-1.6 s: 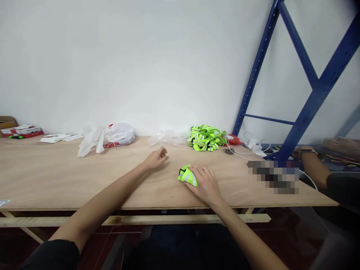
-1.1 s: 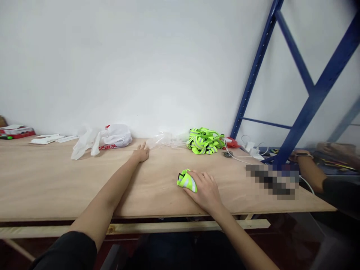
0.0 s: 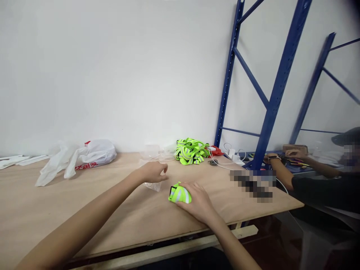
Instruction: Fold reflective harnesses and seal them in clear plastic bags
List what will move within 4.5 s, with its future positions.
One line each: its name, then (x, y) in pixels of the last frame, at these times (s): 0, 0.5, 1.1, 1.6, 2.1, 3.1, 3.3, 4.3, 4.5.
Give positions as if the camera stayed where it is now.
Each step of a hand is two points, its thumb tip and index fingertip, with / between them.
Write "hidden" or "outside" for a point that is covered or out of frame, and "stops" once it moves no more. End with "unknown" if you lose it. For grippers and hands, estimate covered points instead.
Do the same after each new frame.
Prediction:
folded neon reflective harness: (182, 195) (194, 197) (194, 198) (194, 196) (194, 200) (192, 197) (191, 198) (195, 204) (194, 202)
clear plastic bag: (152, 184) (161, 185) (157, 185) (166, 188) (167, 190) (167, 190) (166, 190) (169, 189) (168, 189)
left hand: (167, 176)/(164, 173) (156, 199)/(163, 173) (171, 191)/(171, 174) (185, 210)/(190, 183) (188, 218)/(195, 187) (190, 212)/(190, 175) (190, 209)/(192, 187) (188, 219)/(195, 190) (190, 216)/(195, 189)
right hand: (179, 202)/(178, 185) (190, 203)/(187, 186) (190, 208)/(186, 187) (190, 202)/(188, 184) (191, 209)/(185, 190) (187, 204)/(185, 189) (187, 202)/(183, 189) (201, 212)/(193, 195) (198, 209)/(192, 194)

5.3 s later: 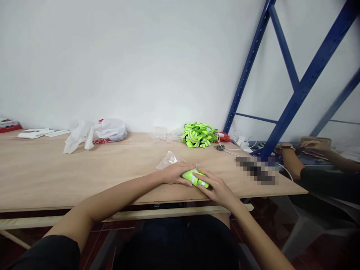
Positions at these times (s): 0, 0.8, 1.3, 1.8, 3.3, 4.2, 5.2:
folded neon reflective harness: (195, 178) (195, 178) (195, 179) (191, 180) (178, 171) stops
left hand: (192, 188)/(200, 166) (189, 190)/(201, 164) (195, 195)/(208, 165) (193, 194)/(201, 173) (196, 197)/(203, 174) stops
right hand: (199, 185)/(192, 175) (199, 184)/(199, 176) (197, 186)/(198, 175) (199, 188)/(197, 179) (198, 187)/(189, 182) (197, 186)/(188, 181) (195, 187)/(188, 188)

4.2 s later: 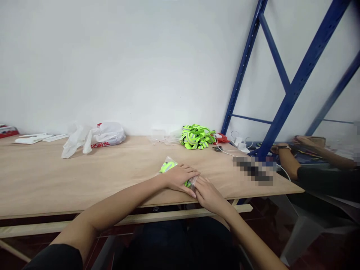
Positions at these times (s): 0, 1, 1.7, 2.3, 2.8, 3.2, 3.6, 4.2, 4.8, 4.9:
left hand: (196, 200)/(201, 175) (196, 199)/(201, 176) (198, 198)/(201, 176) (200, 197)/(201, 176) (199, 198)/(201, 176) (198, 201)/(204, 172) (198, 174)/(201, 158) (194, 180)/(202, 168) (189, 163)/(195, 158) (187, 163)/(192, 160)
right hand: (196, 188)/(187, 183) (193, 188)/(187, 190) (194, 190)/(188, 190) (192, 189)/(183, 185) (197, 185)/(192, 188) (203, 183)/(193, 177) (202, 186)/(191, 182) (202, 186)/(193, 185) (199, 186)/(190, 181) (199, 186)/(189, 180)

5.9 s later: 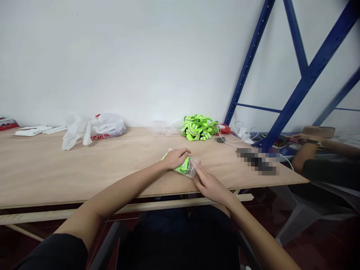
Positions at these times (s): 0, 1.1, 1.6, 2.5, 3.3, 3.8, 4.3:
left hand: (188, 153)/(191, 153) (195, 166)/(197, 166) (193, 171)/(196, 167) (198, 179)/(200, 166) (196, 172)/(200, 165) (196, 177)/(198, 169) (198, 185)/(199, 168)
right hand: (196, 178)/(188, 161) (201, 179)/(189, 176) (204, 180)/(190, 174) (208, 175)/(199, 171) (207, 175)/(197, 168) (207, 176)/(194, 172) (204, 177)/(192, 175)

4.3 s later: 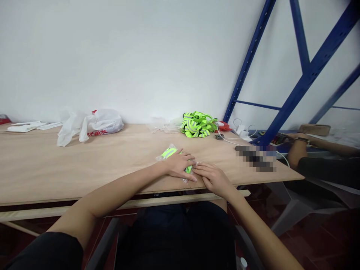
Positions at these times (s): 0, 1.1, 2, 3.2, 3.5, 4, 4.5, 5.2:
folded neon reflective harness: (175, 159) (176, 159) (176, 159) (175, 159) (175, 159) (175, 159) (176, 158) (148, 139)
clear plastic bag: (177, 161) (177, 161) (177, 162) (177, 162) (177, 161) (177, 161) (177, 160) (148, 139)
left hand: (196, 182)/(197, 165) (193, 166)/(196, 164) (193, 167)/(196, 164) (192, 167)/(196, 164) (193, 167)/(196, 164) (192, 167)/(197, 162) (194, 169)/(198, 161) (146, 146)/(149, 138)
right hand: (203, 174)/(191, 171) (203, 174)/(191, 173) (197, 182)/(188, 183) (198, 179)/(186, 181) (204, 174)/(193, 172) (205, 173)/(194, 166) (206, 174)/(195, 163) (205, 173)/(195, 162)

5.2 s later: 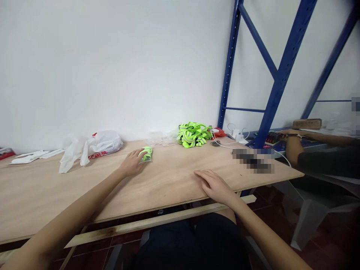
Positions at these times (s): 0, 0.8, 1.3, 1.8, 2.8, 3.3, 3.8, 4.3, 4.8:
folded neon reflective harness: (145, 154) (139, 149) (136, 149) (137, 145) stops
clear plastic bag: (145, 155) (139, 150) (137, 150) (138, 145) stops
loose neon reflective harness: hidden hidden hidden hidden (171, 178) (175, 169) (176, 171) (172, 167) (176, 157)
left hand: (144, 162)/(148, 153) (144, 157)/(143, 156) (143, 157)/(146, 155) (141, 155)/(141, 149) (165, 170)/(169, 160) (151, 166)/(154, 160) (161, 168)/(166, 164) (146, 167)/(148, 162) (152, 161)/(149, 158)
right hand: (204, 182)/(193, 173) (203, 182)/(193, 178) (202, 181)/(193, 178) (195, 157)/(190, 153) (177, 171)/(169, 162) (188, 167)/(184, 162) (187, 165)/(184, 164) (193, 159)/(194, 160) (200, 138)/(200, 140)

